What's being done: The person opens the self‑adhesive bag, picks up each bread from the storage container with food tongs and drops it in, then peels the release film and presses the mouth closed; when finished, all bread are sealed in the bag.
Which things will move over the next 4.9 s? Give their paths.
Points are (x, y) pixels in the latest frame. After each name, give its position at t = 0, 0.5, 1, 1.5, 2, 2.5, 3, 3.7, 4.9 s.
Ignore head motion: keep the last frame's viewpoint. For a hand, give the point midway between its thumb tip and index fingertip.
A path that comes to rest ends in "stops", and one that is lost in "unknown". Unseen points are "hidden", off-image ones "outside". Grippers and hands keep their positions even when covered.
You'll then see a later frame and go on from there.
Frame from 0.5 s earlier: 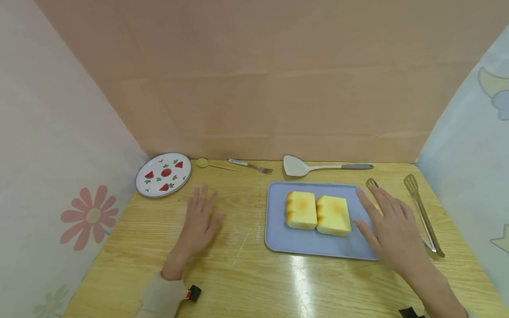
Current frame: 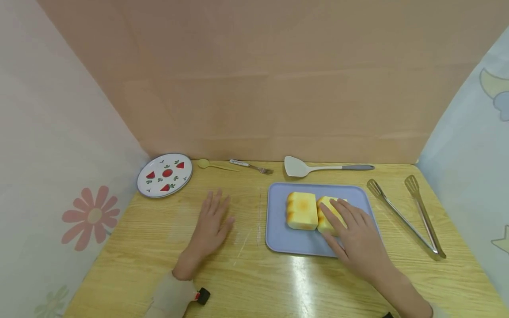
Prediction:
left hand: (233, 210) (244, 212) (250, 214) (248, 214) (245, 210) (242, 207) (238, 206) (232, 203) (232, 203)
right hand: (328, 222) (298, 237) (275, 248) (258, 250) (254, 241) (251, 228) (252, 228) (251, 229) (257, 226)

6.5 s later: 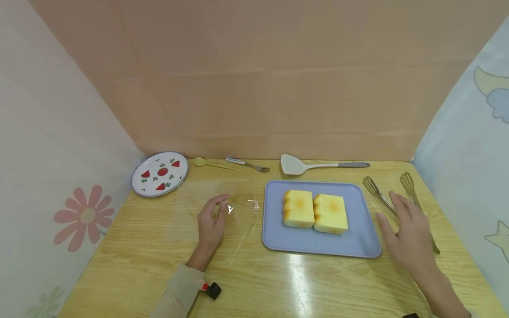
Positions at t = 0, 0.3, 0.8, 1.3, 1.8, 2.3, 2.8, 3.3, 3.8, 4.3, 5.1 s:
metal food tongs: (404, 208) (404, 208) (409, 215) (408, 215) (407, 215) (407, 211) (400, 198) (380, 201) (355, 210) (341, 212) (337, 208)
right hand: (392, 205) (411, 204) (413, 209) (416, 212) (412, 216) (417, 214) (406, 207) (391, 208) (369, 216) (357, 216) (352, 211)

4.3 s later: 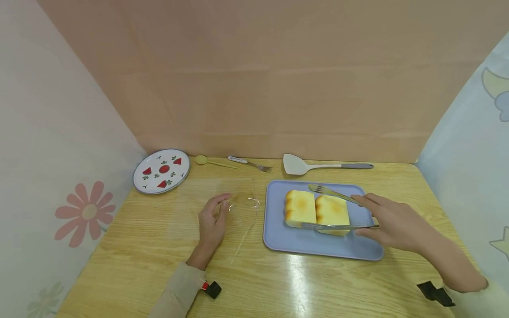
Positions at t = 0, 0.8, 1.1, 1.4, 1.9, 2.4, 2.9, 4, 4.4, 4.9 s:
metal food tongs: (345, 214) (340, 210) (335, 208) (333, 208) (333, 206) (320, 202) (294, 203) (281, 206) (277, 208) (275, 208)
thick yellow bread slice: (300, 208) (300, 208) (300, 208) (299, 210) (297, 206) (284, 197) (264, 197) (254, 200) (250, 204) (248, 204)
right hand: (360, 218) (355, 213) (349, 212) (348, 212) (347, 210) (336, 207) (311, 209) (296, 213) (290, 214) (288, 214)

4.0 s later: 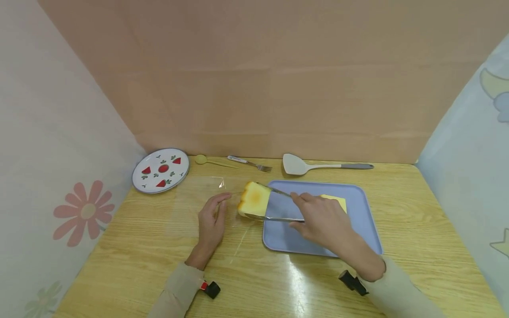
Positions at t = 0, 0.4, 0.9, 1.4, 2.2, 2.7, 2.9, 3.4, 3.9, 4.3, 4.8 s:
metal food tongs: (281, 207) (276, 209) (274, 208) (269, 207) (274, 209) (276, 209) (275, 209) (268, 210) (267, 210) (262, 210) (263, 210)
thick yellow bread slice: (254, 201) (249, 204) (247, 204) (242, 205) (241, 205) (243, 204) (241, 203) (236, 203) (235, 202) stops
right hand: (295, 213) (290, 214) (287, 214) (282, 212) (288, 214) (290, 215) (289, 215) (281, 216) (280, 216) (275, 217) (274, 217)

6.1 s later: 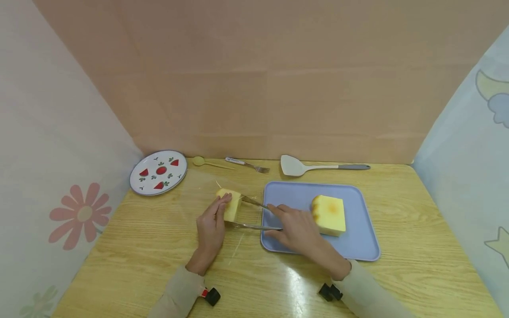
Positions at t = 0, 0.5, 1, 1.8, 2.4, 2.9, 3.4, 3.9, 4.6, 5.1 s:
metal food tongs: (259, 216) (256, 214) (253, 214) (248, 213) (252, 213) (246, 213) (247, 214) (255, 215) (271, 214) (301, 211)
thick yellow bread slice: (227, 205) (223, 204) (214, 204) stops
left hand: (229, 201) (229, 202) (232, 202) (235, 203) (232, 201) (236, 203) stops
right hand: (270, 222) (266, 220) (261, 220) (256, 220) (260, 221) (256, 219) (258, 221) (264, 221) (282, 222) (315, 218)

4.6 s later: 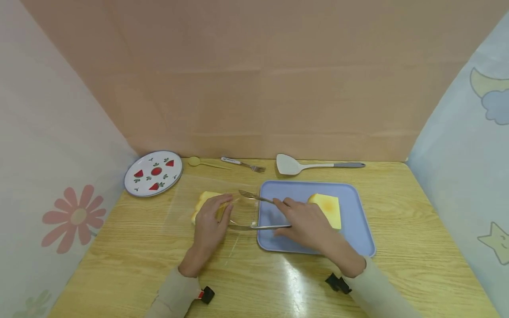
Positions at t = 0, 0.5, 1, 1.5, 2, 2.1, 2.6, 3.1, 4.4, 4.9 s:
metal food tongs: (266, 214) (296, 210) (332, 213) (361, 214) (368, 219) (366, 221) (362, 221) (359, 222) (315, 216) (300, 217)
thick yellow bread slice: (324, 212) (324, 212) (324, 212) (324, 212) (324, 212) (324, 212) (323, 212) (320, 213) (278, 204) (265, 201)
right hand: (277, 221) (311, 217) (348, 220) (379, 221) (385, 226) (384, 227) (378, 229) (376, 229) (330, 224) (314, 225)

